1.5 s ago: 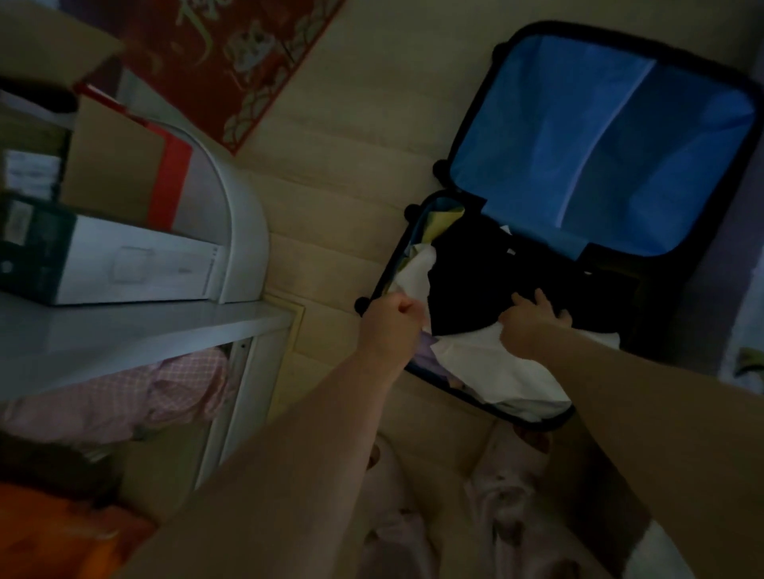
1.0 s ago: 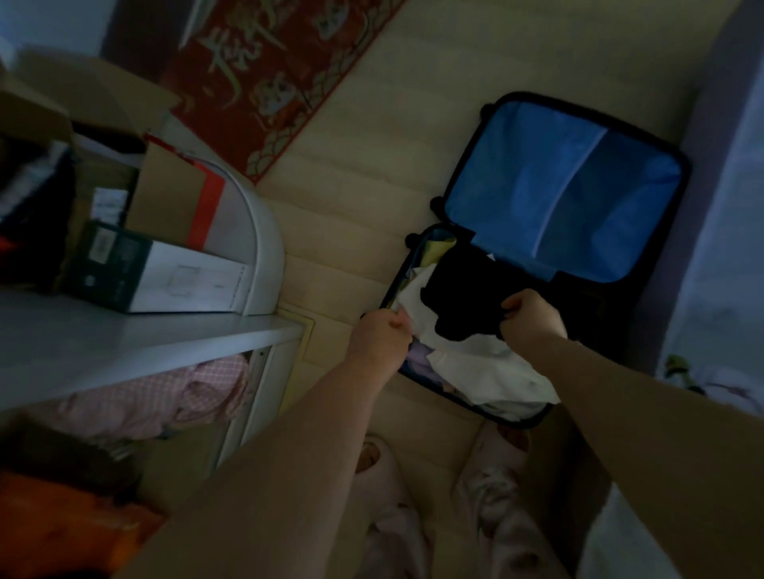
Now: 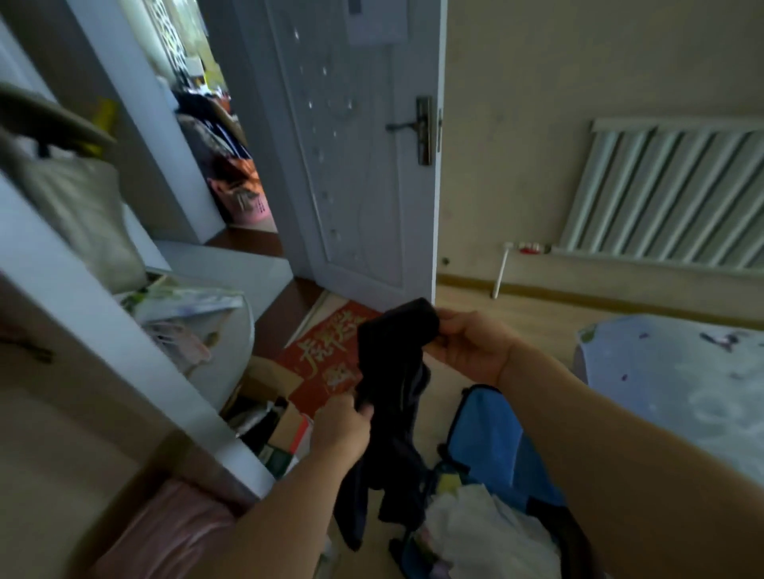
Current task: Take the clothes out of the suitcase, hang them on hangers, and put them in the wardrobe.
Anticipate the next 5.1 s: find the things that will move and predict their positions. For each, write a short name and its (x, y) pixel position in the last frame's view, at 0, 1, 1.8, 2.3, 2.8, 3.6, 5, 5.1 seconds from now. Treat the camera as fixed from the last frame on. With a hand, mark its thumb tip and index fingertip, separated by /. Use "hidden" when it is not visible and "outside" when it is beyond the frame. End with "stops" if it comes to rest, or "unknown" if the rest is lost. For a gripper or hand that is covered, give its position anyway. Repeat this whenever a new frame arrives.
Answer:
black T-shirt: (388, 418) (335, 418) (377, 488) (278, 561) (196, 561) (105, 543) (180, 559) (197, 565)
left hand: (368, 398)/(359, 399) (271, 326)/(279, 344) (237, 365)/(242, 375) (208, 472)/(215, 471) outside outside outside outside
right hand: (431, 336)/(411, 312) (353, 233)/(337, 236) (312, 331)/(313, 193) (180, 371)/(203, 375) (121, 381)/(131, 365) outside (47, 412)/(66, 421) (68, 406)/(87, 415)

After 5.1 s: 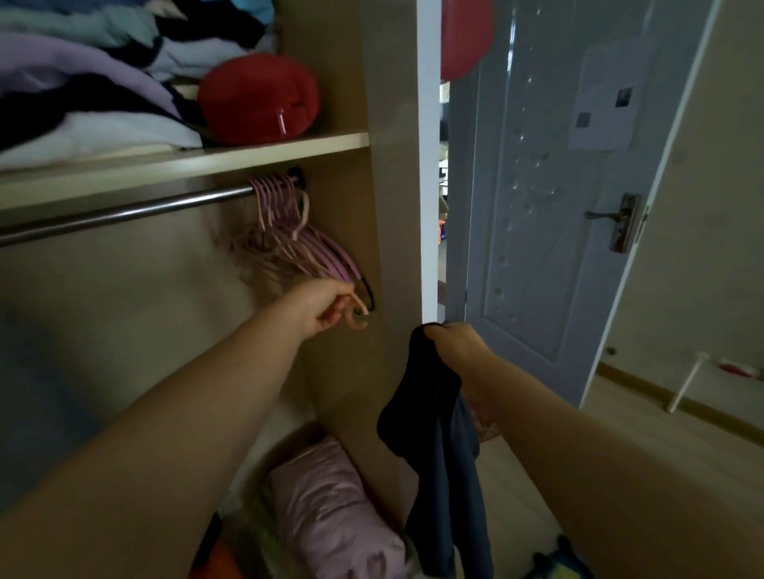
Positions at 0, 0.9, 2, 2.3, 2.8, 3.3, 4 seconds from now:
black T-shirt: (436, 448) outside (648, 539) (678, 551) (664, 546) outside outside
peach plastic hanger: (304, 265) (451, 410) (550, 390) (564, 357) (600, 397) (654, 430) (602, 441)
left hand: (352, 290)/(351, 293) (432, 384)/(395, 346) (507, 355)/(506, 362) (386, 421)/(384, 416) (469, 487)/(473, 492) (461, 427)/(460, 423) (531, 432)/(527, 432)
right hand: (427, 329)/(429, 337) (580, 422)/(564, 420) (597, 360)/(591, 365) (612, 331)/(605, 340) (645, 375)/(652, 392) (695, 439)/(699, 453) (647, 433)/(654, 449)

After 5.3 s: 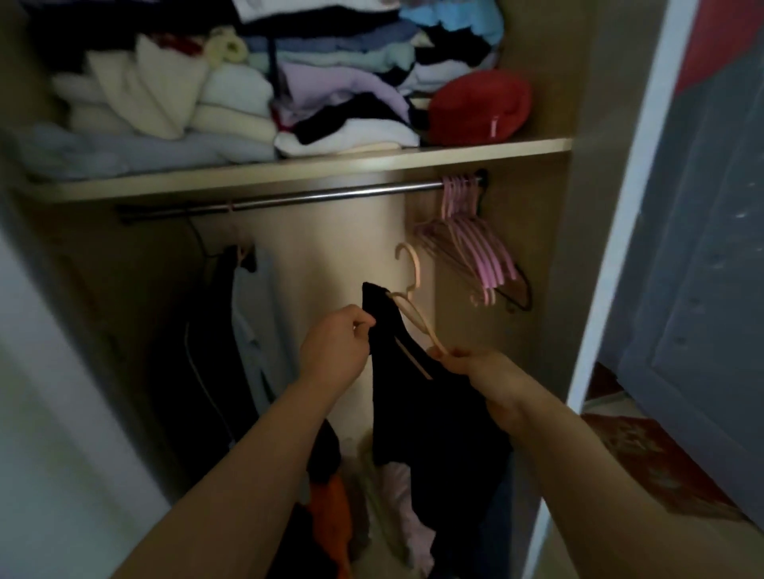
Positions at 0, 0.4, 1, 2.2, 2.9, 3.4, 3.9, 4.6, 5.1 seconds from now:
black T-shirt: (444, 436) (327, 371) (268, 326) (307, 335) stops
peach plastic hanger: (412, 316) (271, 254) (224, 226) hidden hidden hidden hidden hidden hidden
left hand: (361, 323)/(374, 322) (263, 273)/(276, 270) (226, 231)/(238, 227) (515, 406)/(520, 417) outside outside outside outside outside
right hand: (438, 362)/(425, 361) (316, 291)/(311, 297) (263, 261)/(266, 268) (566, 471)/(554, 460) outside outside outside outside outside

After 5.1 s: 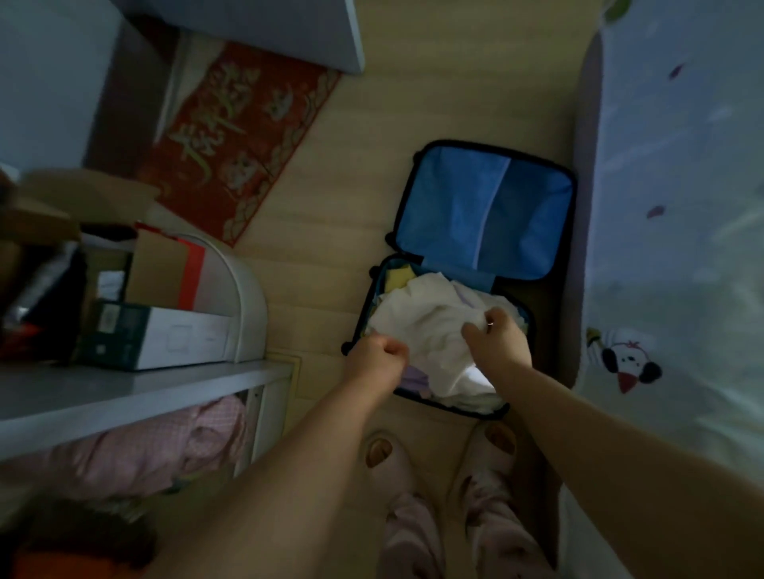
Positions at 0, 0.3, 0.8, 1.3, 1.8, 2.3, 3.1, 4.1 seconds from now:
white printed T-shirt: (439, 334) (438, 342) (247, 280) hidden hidden hidden hidden hidden
left hand: (404, 348)/(406, 353) (384, 370)/(391, 372) (49, 344)/(101, 313) unknown
right hand: (466, 323)/(478, 315) (460, 268)/(473, 258) unknown

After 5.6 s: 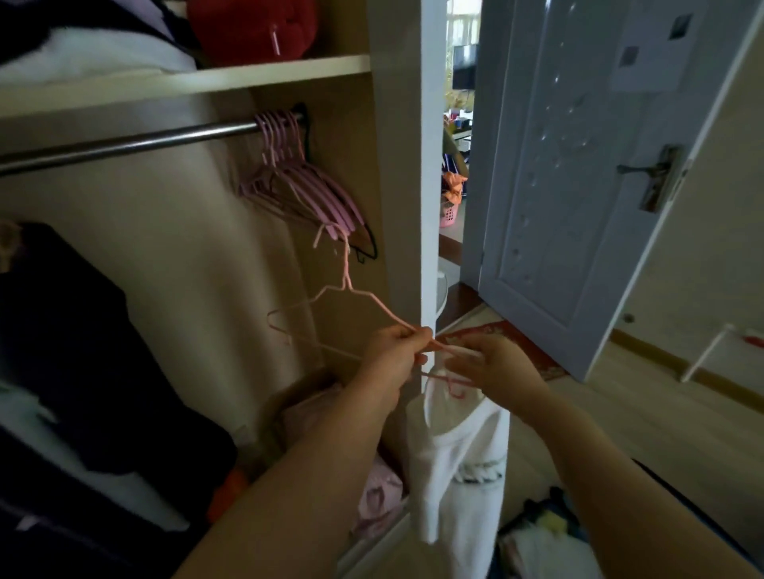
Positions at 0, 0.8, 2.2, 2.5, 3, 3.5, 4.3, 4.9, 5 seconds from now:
white printed T-shirt: (460, 472) (566, 467) (577, 418) (577, 435) (562, 451) (533, 431) (526, 456) (494, 441) (500, 441)
thin pink wire hanger: (352, 320) (455, 372) (571, 327) (613, 339) (630, 330) (621, 334) (602, 347) (560, 342) (550, 342)
left hand: (432, 329)/(435, 338) (435, 328)/(450, 340) (494, 396)/(488, 405) (469, 395)/(472, 394) (448, 386)/(448, 374) (431, 374)/(430, 369) (405, 362)/(406, 363) (441, 340)/(445, 329) (467, 350)/(464, 349)
right hand: (443, 361)/(444, 359) (595, 394)/(574, 391) (590, 297)/(598, 313) (629, 308)/(637, 324) (652, 315)/(655, 335) (638, 329)/(634, 342) (617, 343)/(611, 350) (572, 340)/(567, 351) (558, 337)/(553, 342)

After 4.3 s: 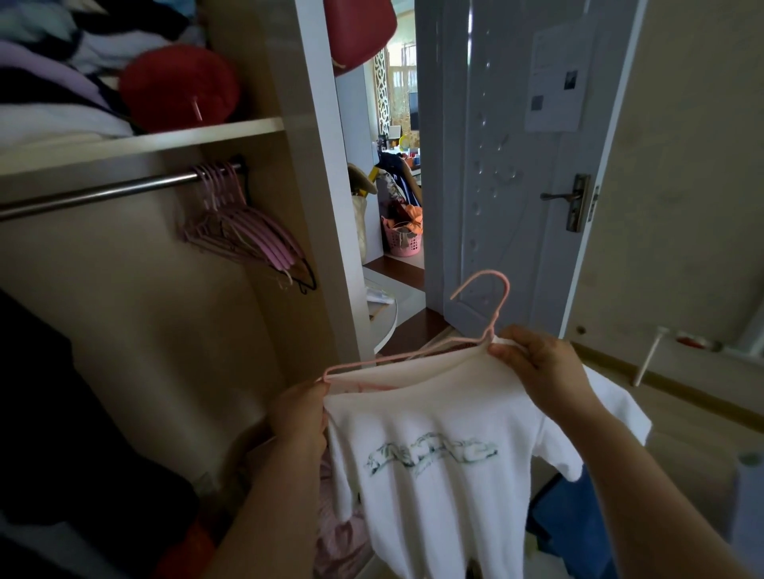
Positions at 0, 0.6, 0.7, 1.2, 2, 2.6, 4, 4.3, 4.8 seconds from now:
white printed T-shirt: (448, 460) (421, 449) (425, 449) (404, 451) (296, 435) (95, 391) (76, 406) stops
thin pink wire hanger: (475, 349) (451, 348) (441, 349) (406, 328) (192, 322) outside outside hidden hidden
left hand: (331, 382)/(329, 381) (359, 357)/(365, 347) (382, 364)/(381, 364) (344, 350)/(347, 347) (152, 356)/(165, 351) outside (272, 366)/(275, 366) (369, 416)/(372, 420) (483, 442)/(482, 449)
right hand: (493, 345)/(494, 352) (465, 347)/(465, 357) (452, 345)/(452, 350) (460, 351)/(458, 336) (241, 358)/(231, 354) (26, 300)/(18, 296) (307, 380)/(307, 385) (429, 406)/(423, 409) (585, 483)/(575, 482)

